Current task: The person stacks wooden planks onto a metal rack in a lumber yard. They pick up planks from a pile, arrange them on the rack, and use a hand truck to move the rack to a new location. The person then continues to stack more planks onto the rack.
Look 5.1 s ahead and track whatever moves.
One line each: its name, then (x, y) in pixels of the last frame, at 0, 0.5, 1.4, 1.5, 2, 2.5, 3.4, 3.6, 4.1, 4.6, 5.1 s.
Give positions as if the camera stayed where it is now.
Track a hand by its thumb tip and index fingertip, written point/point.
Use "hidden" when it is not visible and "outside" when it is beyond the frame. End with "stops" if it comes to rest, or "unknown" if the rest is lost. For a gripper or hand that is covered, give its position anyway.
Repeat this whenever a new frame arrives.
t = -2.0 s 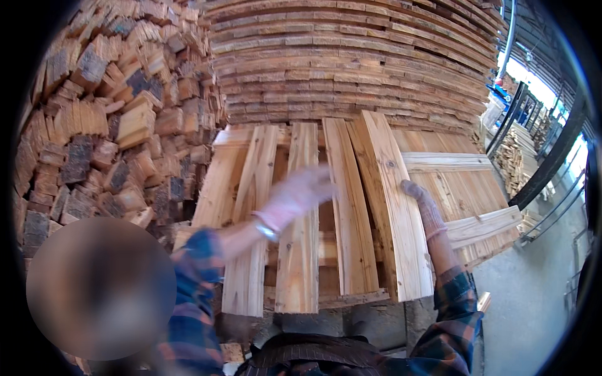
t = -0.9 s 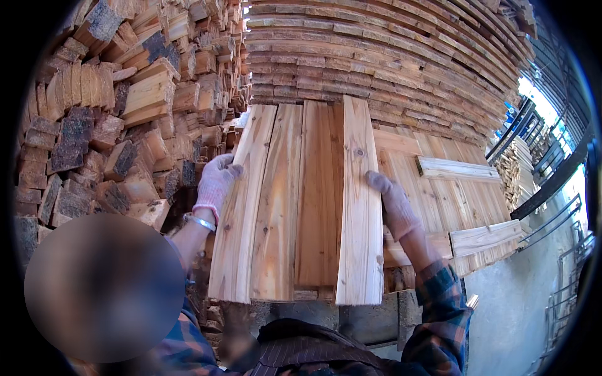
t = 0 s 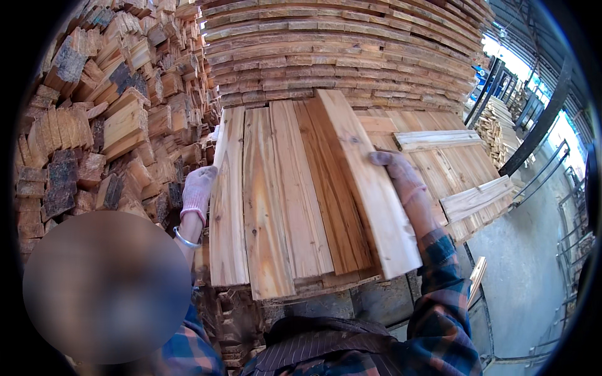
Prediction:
bundle of rough-edged wooden planks: (301, 188) (297, 196) (331, 188) (323, 187) (338, 196) (353, 190) hidden hidden hidden hidden hidden
left hand: (214, 166)/(216, 171) (216, 169)/(221, 170) (214, 182)/(215, 181) (210, 184)/(213, 184) (243, 219)/(226, 190) (313, 274)/(292, 253) (436, 236)/(420, 209) (464, 235)/(452, 217) (494, 263)/(490, 256) (450, 237)/(443, 224) (455, 250)/(445, 245)
right hand: (373, 157)/(363, 155) (355, 164)/(368, 152) (406, 165)/(408, 145) (398, 169)/(398, 153) (416, 218)/(416, 188) (389, 266)/(390, 238) (440, 273)/(435, 267) (439, 272)/(435, 269) (467, 273)/(465, 272) (446, 261)/(440, 263) (448, 260)/(445, 261)

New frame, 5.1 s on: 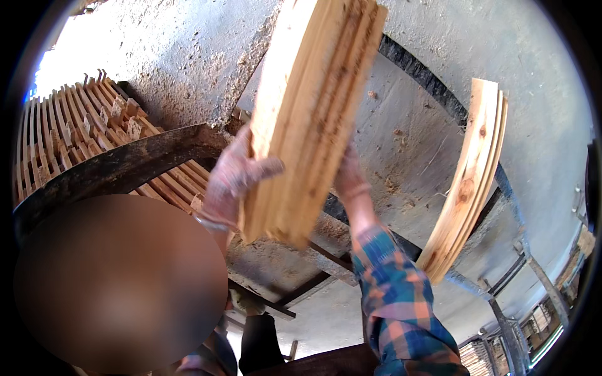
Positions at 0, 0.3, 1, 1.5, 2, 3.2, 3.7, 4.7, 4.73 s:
thick bundle of wooden planks: (306, 118) (353, 191) hidden hidden hidden hidden hidden hidden hidden
left hand: (294, 162)/(272, 124) (322, 264)/(318, 228) unknown
right hand: (334, 141)/(338, 130) (382, 226)/(379, 214) unknown

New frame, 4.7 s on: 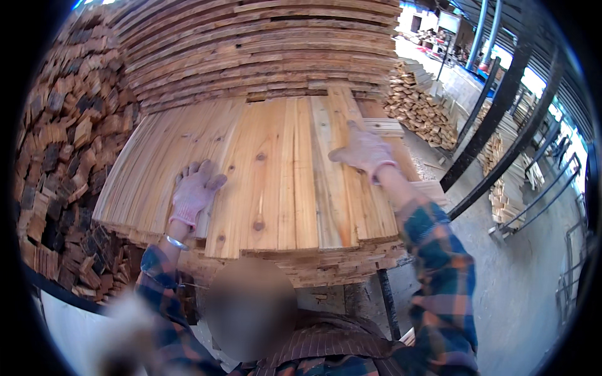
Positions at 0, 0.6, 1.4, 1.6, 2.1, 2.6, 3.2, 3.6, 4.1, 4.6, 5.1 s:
thick bundle of wooden planks: (299, 174) (311, 173) (324, 169) (324, 165) (342, 151) (332, 153) stops
small bundle of wooden planks: (407, 337) (407, 337) (407, 337) (407, 337) (407, 337) (407, 337) (423, 322) (423, 314) (435, 309) (488, 304) (159, 315)
left hand: (221, 179)/(206, 163) (276, 256)/(244, 219) (306, 254)/(279, 212) (347, 255)/(332, 214) (335, 237)/(327, 205) (366, 308)/(368, 297) (422, 318)/(415, 309) (420, 320)/(416, 318) (434, 324)/(426, 309) (449, 299)/(435, 276) (158, 322)/(165, 307)
right hand: (339, 156)/(358, 121) (373, 163)/(390, 128) (410, 161)/(414, 149) (370, 255)/(371, 227) (353, 231)/(356, 217) (424, 283)/(428, 268) (429, 335)/(426, 339) (426, 320)/(423, 321) (427, 327)/(423, 326) (475, 307)/(474, 251) (189, 204)/(173, 151)

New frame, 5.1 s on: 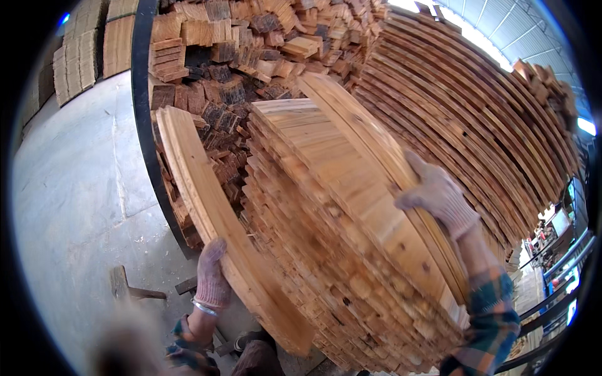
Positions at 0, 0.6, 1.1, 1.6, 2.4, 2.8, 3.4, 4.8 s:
small bundle of wooden planks: (218, 235) (194, 172) (193, 132) (310, 89) hidden hidden hidden hidden
left hand: (215, 240)/(229, 236) (193, 223)/(207, 215) (185, 204)/(193, 200) (286, 96)/(282, 116) (522, 248)/(530, 239) (528, 279)/(533, 277) (546, 324)/(542, 320) unknown
right hand: (403, 203)/(413, 155) (372, 136)/(375, 116) (395, 156)/(398, 144) (398, 160)/(401, 146) outside outside outside outside

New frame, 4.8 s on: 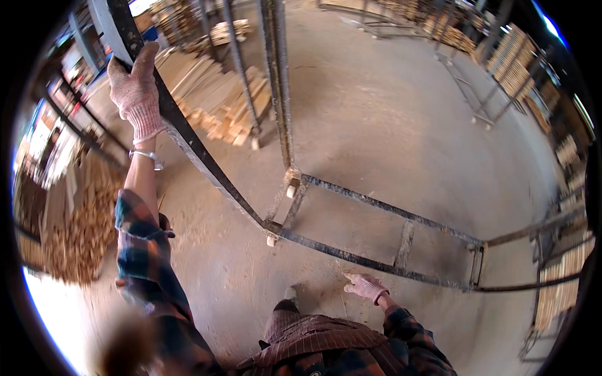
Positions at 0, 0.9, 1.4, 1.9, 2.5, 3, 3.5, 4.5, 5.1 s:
wheeled metal rack cart: (400, 243) (436, 181) (473, 177) (501, 205) (518, 201) (530, 194) (501, 145) (397, 47) (347, 20)
left hand: (151, 43)/(134, 52) (385, 217)/(381, 221) (532, 257)/(533, 240) (533, 256)/(530, 238) (541, 255)/(527, 246) (537, 244)/(539, 253) (520, 165)/(519, 161) (386, 35)/(374, 31) (335, 10)/(325, 6)
right hand: (346, 287)/(347, 271) (475, 300)/(476, 299) (513, 275)/(515, 272) (525, 253)/(527, 244) (549, 202)/(548, 190) (557, 202)/(552, 185) (538, 140)/(530, 134) (434, 39)/(425, 40) (381, 11)/(378, 11)

